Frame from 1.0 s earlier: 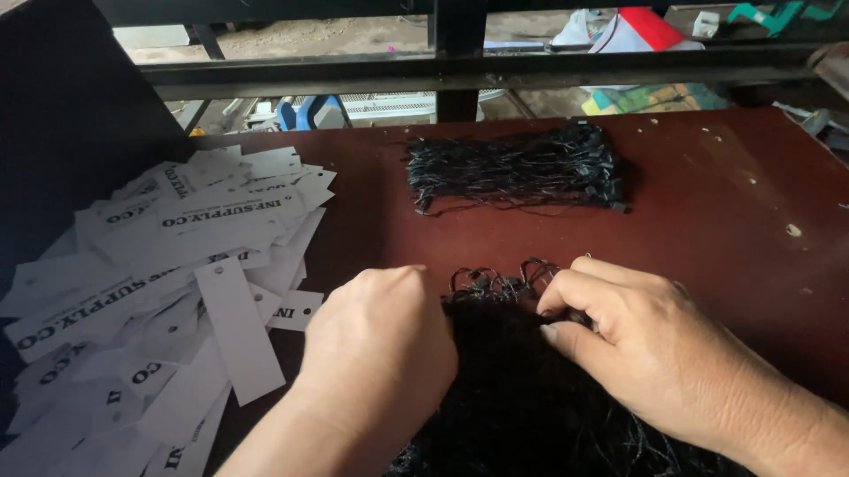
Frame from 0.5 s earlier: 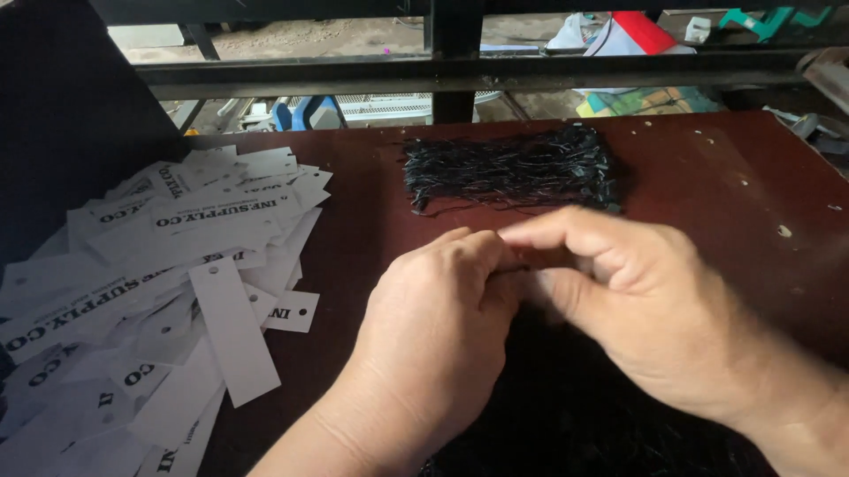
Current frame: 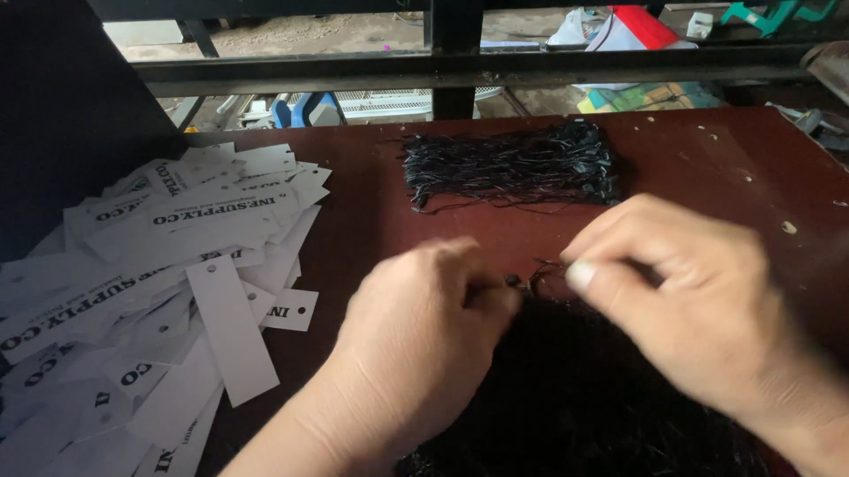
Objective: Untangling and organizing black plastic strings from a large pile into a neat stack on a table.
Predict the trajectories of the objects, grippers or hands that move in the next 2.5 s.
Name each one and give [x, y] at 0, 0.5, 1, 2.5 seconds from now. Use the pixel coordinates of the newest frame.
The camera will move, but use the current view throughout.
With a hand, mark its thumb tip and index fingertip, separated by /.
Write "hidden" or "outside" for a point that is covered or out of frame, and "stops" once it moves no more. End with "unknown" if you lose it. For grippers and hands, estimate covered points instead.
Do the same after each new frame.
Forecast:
single black plastic string: [544, 265] [600, 242] [603, 224] hidden
tangled pile of black plastic strings: [557, 391] [561, 392] [561, 392] [528, 374]
left hand: [522, 283]/[484, 308] [535, 284]/[518, 311] [577, 251]/[569, 276] [481, 282]/[456, 269]
right hand: [571, 266]/[571, 287] [671, 188]/[675, 194] [647, 183]/[647, 190] [549, 283]/[540, 265]

